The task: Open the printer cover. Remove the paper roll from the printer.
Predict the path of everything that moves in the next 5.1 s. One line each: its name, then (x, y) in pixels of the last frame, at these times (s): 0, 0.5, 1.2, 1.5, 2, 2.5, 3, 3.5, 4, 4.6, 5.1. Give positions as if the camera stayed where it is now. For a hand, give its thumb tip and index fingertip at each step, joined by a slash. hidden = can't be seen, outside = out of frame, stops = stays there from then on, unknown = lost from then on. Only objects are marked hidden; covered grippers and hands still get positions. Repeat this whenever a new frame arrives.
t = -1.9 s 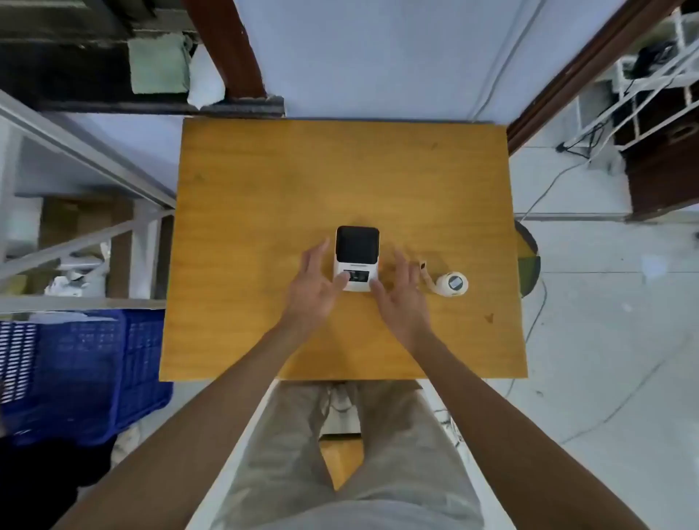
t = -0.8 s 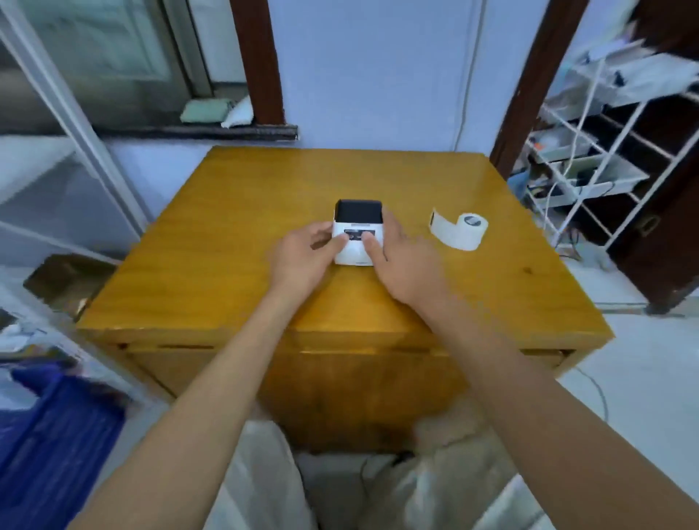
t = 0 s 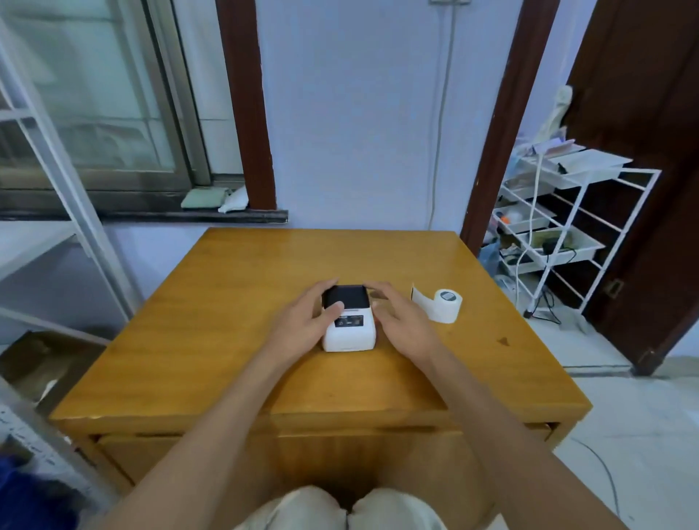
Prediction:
left hand: (340, 300)/(337, 278) (339, 307)/(344, 285) (341, 310)/(344, 287) (341, 312)/(340, 283) (345, 310)/(334, 278) (346, 312)/(330, 278) (344, 314)/(327, 303) (344, 311)/(341, 290) stops
right hand: (379, 302)/(366, 284) (379, 318)/(365, 281) (384, 326)/(366, 286) (381, 327)/(365, 285) (370, 311)/(365, 286) (370, 289)/(365, 277) (368, 269)/(362, 282) (369, 253)/(357, 269) (380, 261)/(374, 272) (366, 297)/(353, 291) (342, 300)/(341, 291)

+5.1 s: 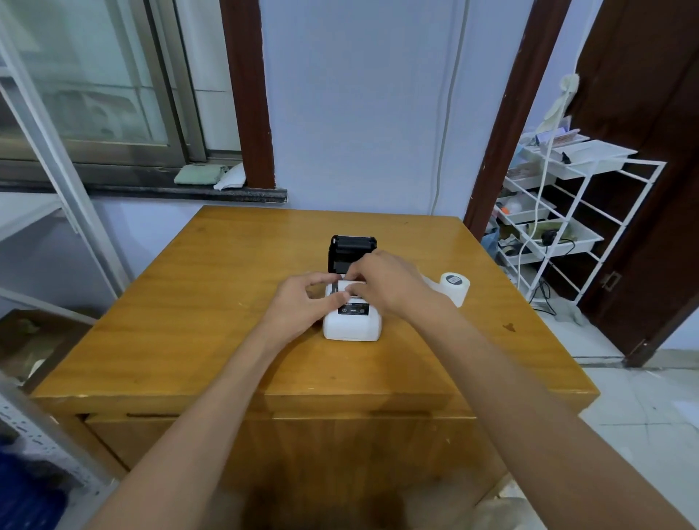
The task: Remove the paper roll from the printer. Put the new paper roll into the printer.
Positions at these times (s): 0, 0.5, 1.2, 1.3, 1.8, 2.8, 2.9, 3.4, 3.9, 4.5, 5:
small white paper roll: (348, 286) (351, 281) (403, 292) (403, 291) (405, 291) (398, 320) stops
large white label roll with dark core: (453, 288) (453, 288) (453, 288) (453, 288) (453, 288) (453, 288) (454, 286) (439, 283) (413, 304) (361, 331) (353, 369)
left hand: (351, 291)/(343, 275) (347, 292)/(342, 277) (350, 293)/(344, 278) (348, 293)/(343, 279) (348, 291)/(343, 279) (348, 291)/(345, 277) (347, 290)/(343, 274) (347, 289)/(334, 265) (299, 272)/(286, 267) (368, 327)/(330, 296) (360, 375)/(366, 307)
right hand: (345, 281)/(343, 271) (355, 276)/(352, 269) (405, 291)/(409, 288) (406, 294)/(409, 288) (412, 296)/(422, 321) (442, 282)/(443, 285) (450, 286)/(461, 277) (428, 288)/(440, 281) (396, 306)/(409, 291) (342, 351)/(364, 303) (368, 307)/(360, 310)

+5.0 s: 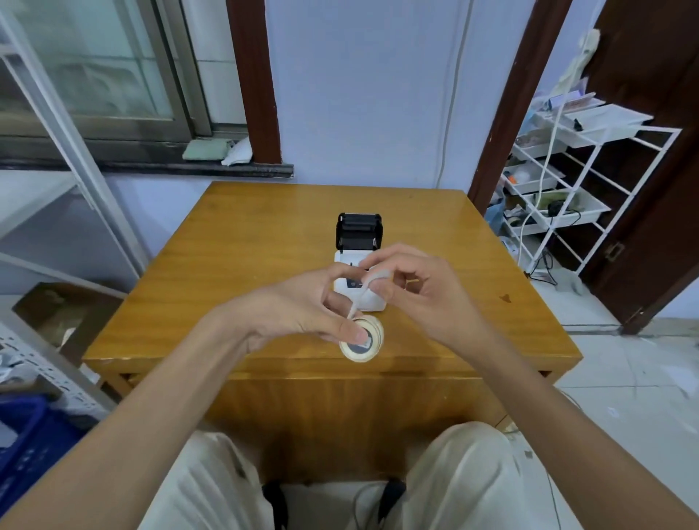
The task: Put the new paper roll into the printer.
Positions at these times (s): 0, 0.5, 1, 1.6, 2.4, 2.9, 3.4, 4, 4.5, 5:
white label printer with black cover: (358, 258) (358, 258) (358, 258) (358, 258) (358, 258) (351, 266) (347, 264) stops
large white label roll with dark core: (362, 335) (350, 280) (354, 273) (342, 271) (378, 239) (358, 243) (348, 252) (346, 252) stops
left hand: (367, 341)/(373, 281) (350, 266)/(337, 252) (351, 259)/(352, 258) (344, 257)/(352, 266) (352, 283)/(348, 259) (353, 306)/(346, 267) (346, 303)/(339, 268) (345, 296)/(332, 253) (346, 295)/(330, 261) (352, 290)/(328, 261)
right hand: (375, 282)/(367, 284) (383, 307)/(382, 310) (355, 306)/(367, 251) (335, 306)/(351, 255) (377, 243)/(376, 232) (361, 249)/(359, 240) (349, 259)/(342, 254) (347, 260)/(347, 250) (352, 248)/(348, 247) (356, 248)/(351, 253)

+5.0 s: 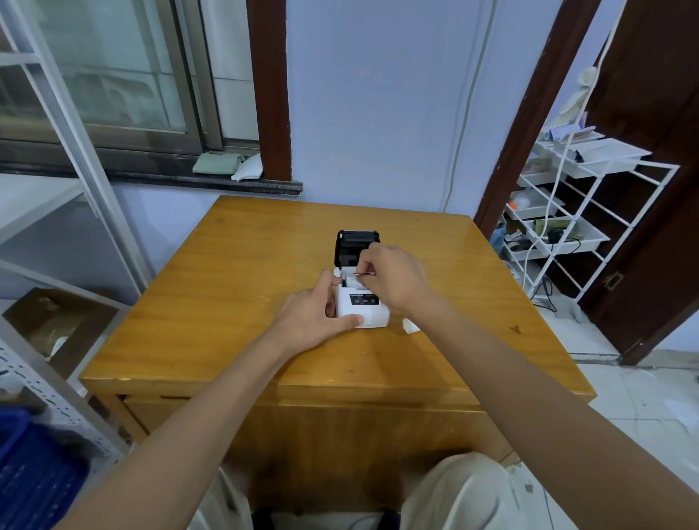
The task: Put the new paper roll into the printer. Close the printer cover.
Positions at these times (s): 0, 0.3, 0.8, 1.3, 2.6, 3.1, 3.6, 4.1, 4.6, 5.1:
left hand: (361, 315)/(338, 284) (360, 315)/(337, 284) (361, 317)/(337, 285) (359, 316)/(349, 270) (360, 314)/(359, 289) (360, 313)/(357, 287) (361, 312)/(357, 286) (359, 311)/(357, 287) stops
right hand: (366, 272)/(361, 276) (367, 272)/(358, 277) (372, 278)/(365, 282) (380, 309)/(367, 306) (397, 275)/(365, 241) (398, 294)/(366, 259) (377, 243)/(364, 255) (337, 246)/(352, 269) (346, 252)/(357, 275) (338, 254)/(349, 275)

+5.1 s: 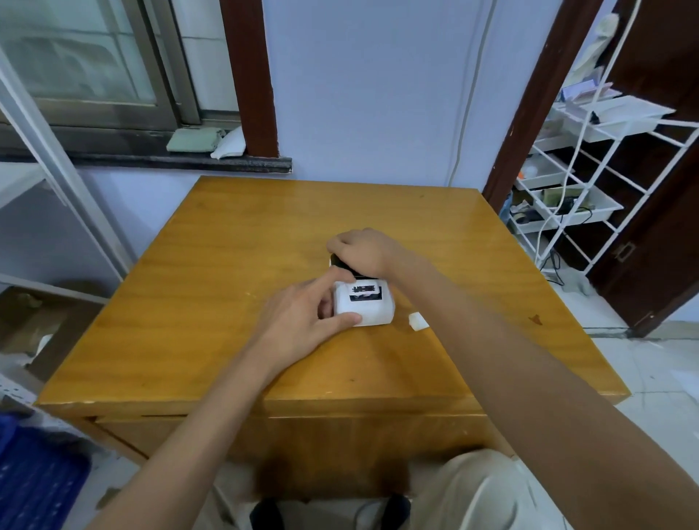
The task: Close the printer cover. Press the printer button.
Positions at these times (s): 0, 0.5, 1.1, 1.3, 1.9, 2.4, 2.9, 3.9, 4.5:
left hand: (359, 316)/(350, 285) (358, 318)/(340, 292) (363, 308)/(325, 300) (360, 303)/(324, 301) (348, 285)/(327, 257) (352, 293)/(335, 254) (348, 288)/(333, 252) (352, 288)/(340, 257) (353, 290)/(342, 258)
right hand: (333, 241)/(346, 265) (314, 245)/(333, 264) (319, 248)/(334, 264) (325, 242)/(343, 263) (383, 271)/(377, 247) (382, 286)/(378, 254) (391, 289)/(376, 259) (386, 290)/(383, 261) (387, 287)/(384, 261)

